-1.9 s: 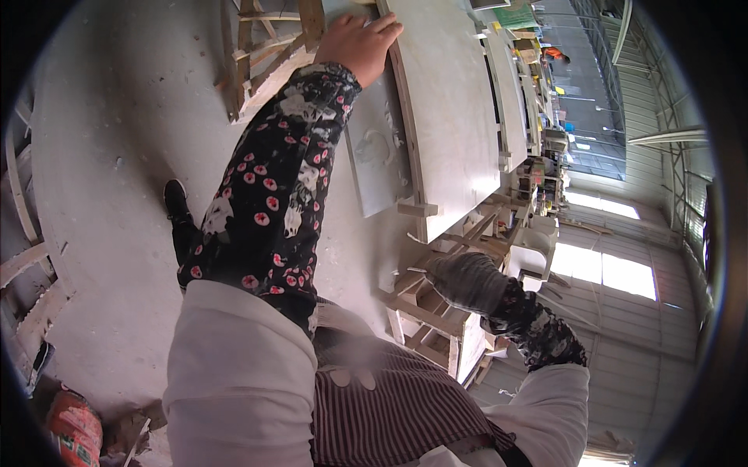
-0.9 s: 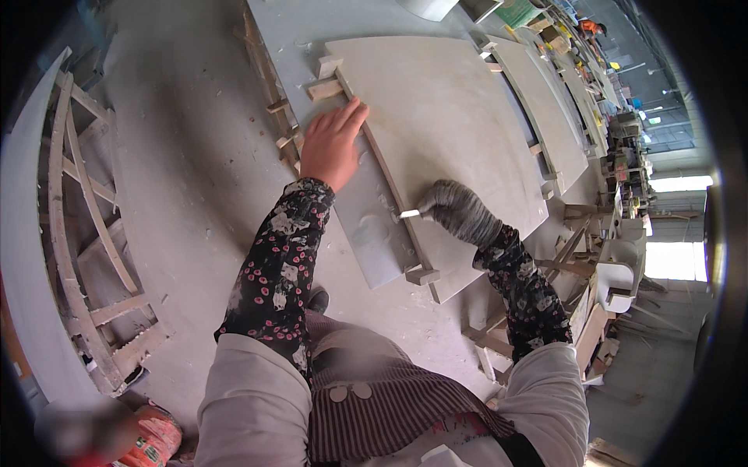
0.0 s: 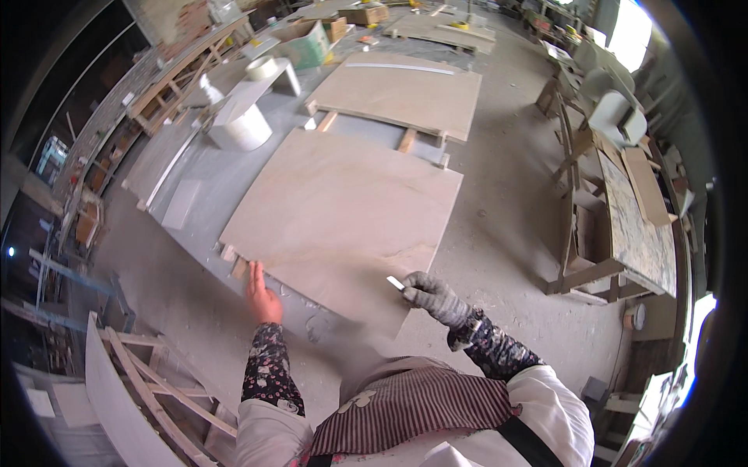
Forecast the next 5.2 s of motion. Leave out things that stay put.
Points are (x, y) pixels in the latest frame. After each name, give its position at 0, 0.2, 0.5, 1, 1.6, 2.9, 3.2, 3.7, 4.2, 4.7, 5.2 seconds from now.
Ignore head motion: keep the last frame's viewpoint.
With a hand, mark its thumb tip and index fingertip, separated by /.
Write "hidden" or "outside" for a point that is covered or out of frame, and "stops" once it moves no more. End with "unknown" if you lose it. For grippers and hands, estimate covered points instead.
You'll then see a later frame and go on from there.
small metal scraper blade: (396, 283) (453, 272) (478, 230) (437, 199) (434, 205) (454, 211) (454, 213) (451, 204) (451, 204) (463, 206) (457, 200)
left hand: (263, 290)/(258, 262) (259, 293)/(254, 264) (245, 299)/(245, 275) (405, 216)/(393, 188) (408, 211)/(395, 187) unknown
right hand: (406, 294)/(401, 289) (459, 280)/(454, 281) (483, 236)/(476, 239) (447, 196)/(437, 198) (443, 201)/(437, 211) (460, 205)/(459, 217) (459, 208)/(460, 218) (458, 199)/(454, 210) (458, 199)/(456, 210) (465, 200)/(466, 212) (472, 201)/(469, 203)

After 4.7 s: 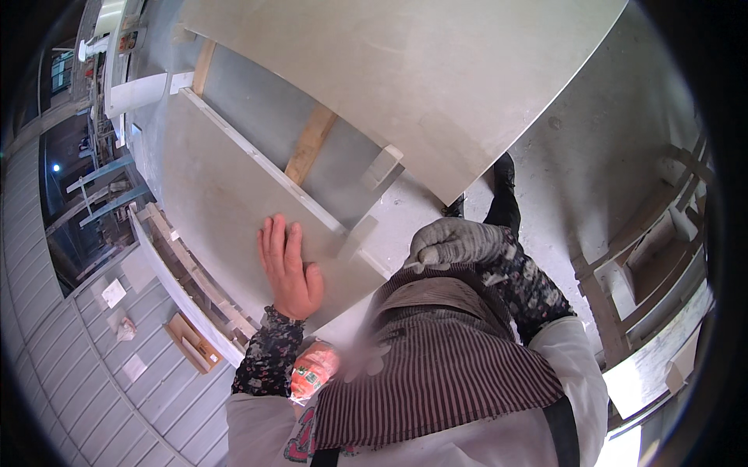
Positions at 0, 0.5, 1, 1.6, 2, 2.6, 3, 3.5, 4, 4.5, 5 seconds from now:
small metal scraper blade: (410, 266) (396, 262) hidden hidden hidden (405, 265) (387, 267) (359, 242) (368, 255) (378, 265) (436, 270)
left hand: (311, 263)/(293, 224) (315, 256)/(298, 219) (331, 250)/(310, 213) (387, 286)/(334, 235) unknown
right hand: (418, 263)/(414, 273) (415, 284)/(415, 275) (415, 295)/(420, 279) (429, 295)/(436, 262) (403, 288)/(398, 288) (418, 275)/(408, 261) (403, 271)/(388, 269) (374, 245)/(364, 245) (378, 255)/(372, 257) (396, 262)/(390, 267) (462, 271)/(443, 267)

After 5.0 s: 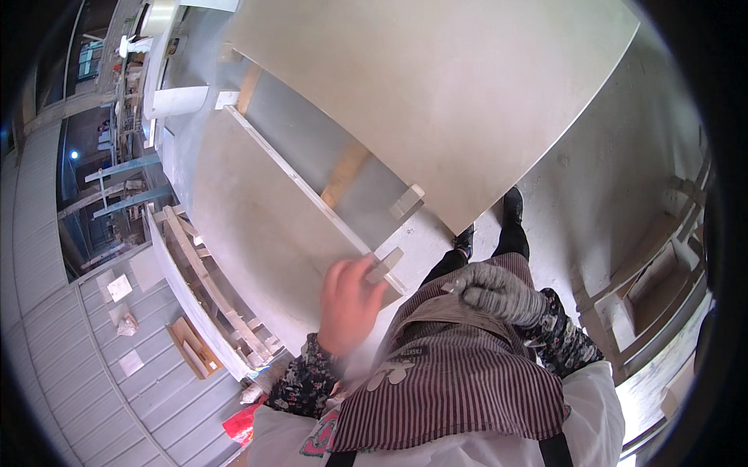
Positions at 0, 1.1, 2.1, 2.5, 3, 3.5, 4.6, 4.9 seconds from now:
small metal scraper blade: (445, 292) (401, 288) (333, 216) (335, 225) (346, 245) (353, 258) (359, 259) (343, 239)
left hand: (374, 282)/(367, 257) (386, 299)/(393, 289) (330, 225)/(323, 235) (328, 238)/(325, 241) (340, 253)/(335, 262) (348, 265)/(342, 273) (352, 262)/(345, 271) (336, 247)/(330, 255)
right hand: (468, 293)/(452, 289) (412, 306)/(394, 272) (498, 92)/(496, 79) (493, 110)/(490, 93) (497, 110)/(491, 94) (497, 114)/(493, 98) stops

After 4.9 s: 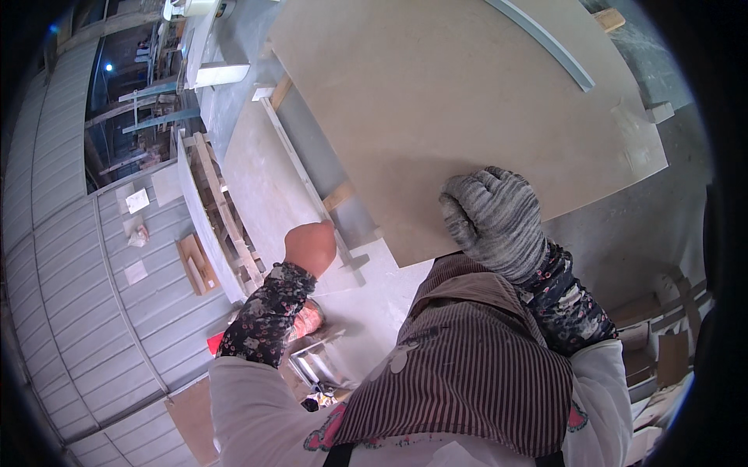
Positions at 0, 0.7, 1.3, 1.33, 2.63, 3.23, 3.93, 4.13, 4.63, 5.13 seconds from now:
small metal scraper blade: (337, 228) (347, 257) hidden hidden (319, 200) (307, 183) (290, 157) (286, 150) (300, 162) (318, 197)
left hand: (330, 233)/(324, 237) (337, 258)/(333, 263) (322, 237)/(321, 238) (315, 225)/(313, 227) (309, 205)/(306, 210) (300, 190)/(298, 193) (302, 203)/(299, 207) (280, 154)/(277, 158) (289, 163)/(287, 167) (306, 191)/(301, 195)

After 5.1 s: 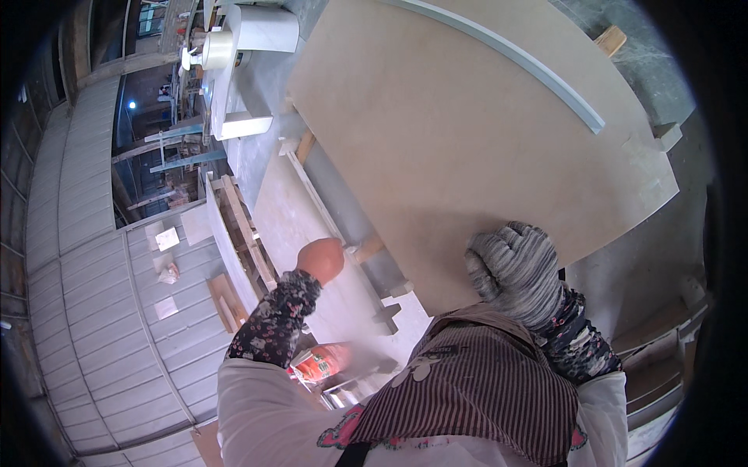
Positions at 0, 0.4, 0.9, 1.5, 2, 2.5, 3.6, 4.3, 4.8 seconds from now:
small metal scraper blade: (348, 248) (322, 208) (293, 164) (305, 170) hidden hidden hidden (298, 130) (301, 141)
left hand: (336, 242)/(332, 246) (315, 213)/(314, 215) (286, 168)/(284, 173) (295, 171)/(294, 175) (296, 178)/(292, 183) (315, 204)/(315, 205) (332, 181)/(338, 164) (316, 140)/(304, 153) (317, 143)/(302, 156)
right hand: (474, 262)/(477, 244) (474, 260)/(479, 244) (480, 258)/(483, 243) (483, 260)/(483, 243) (479, 259)/(481, 242) (483, 255)/(484, 241) (334, 178)/(354, 185) (292, 125)/(293, 118) (298, 141)/(302, 137)

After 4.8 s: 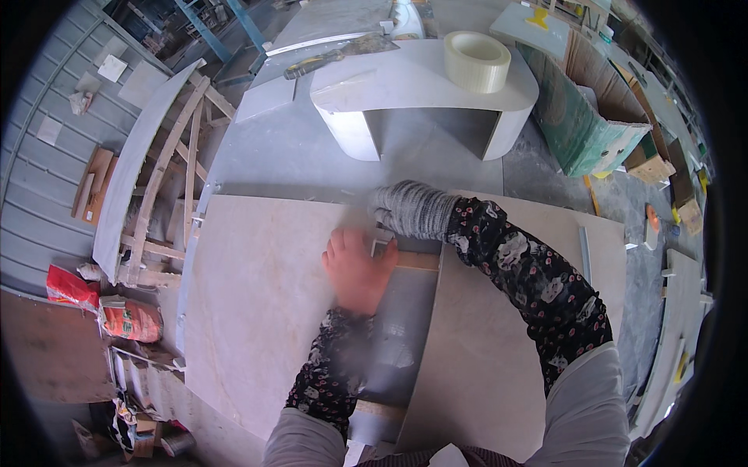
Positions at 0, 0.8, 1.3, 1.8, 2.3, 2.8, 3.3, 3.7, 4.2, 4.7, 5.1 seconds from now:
small metal scraper blade: (379, 222) (394, 222) (400, 219) (404, 218) (399, 217) (407, 218) (396, 213) (397, 214) (393, 189) (396, 212) hidden
left hand: (389, 242)/(362, 234) (394, 244)/(370, 236) (399, 242)/(374, 232) (401, 242)/(374, 232) (401, 242)/(376, 232) (401, 242)/(376, 232) (402, 242)/(377, 232) (400, 242)/(377, 233) (397, 240)/(371, 231) stops
right hand: (378, 219)/(381, 216) (397, 216)/(403, 209) (396, 215)/(400, 218) (414, 218)/(414, 209) (413, 215)/(420, 211) (417, 210)/(416, 202) (420, 209)/(416, 206) (413, 209)/(411, 206) (412, 196)/(401, 185) (409, 205)/(408, 201) (400, 192)/(398, 185)

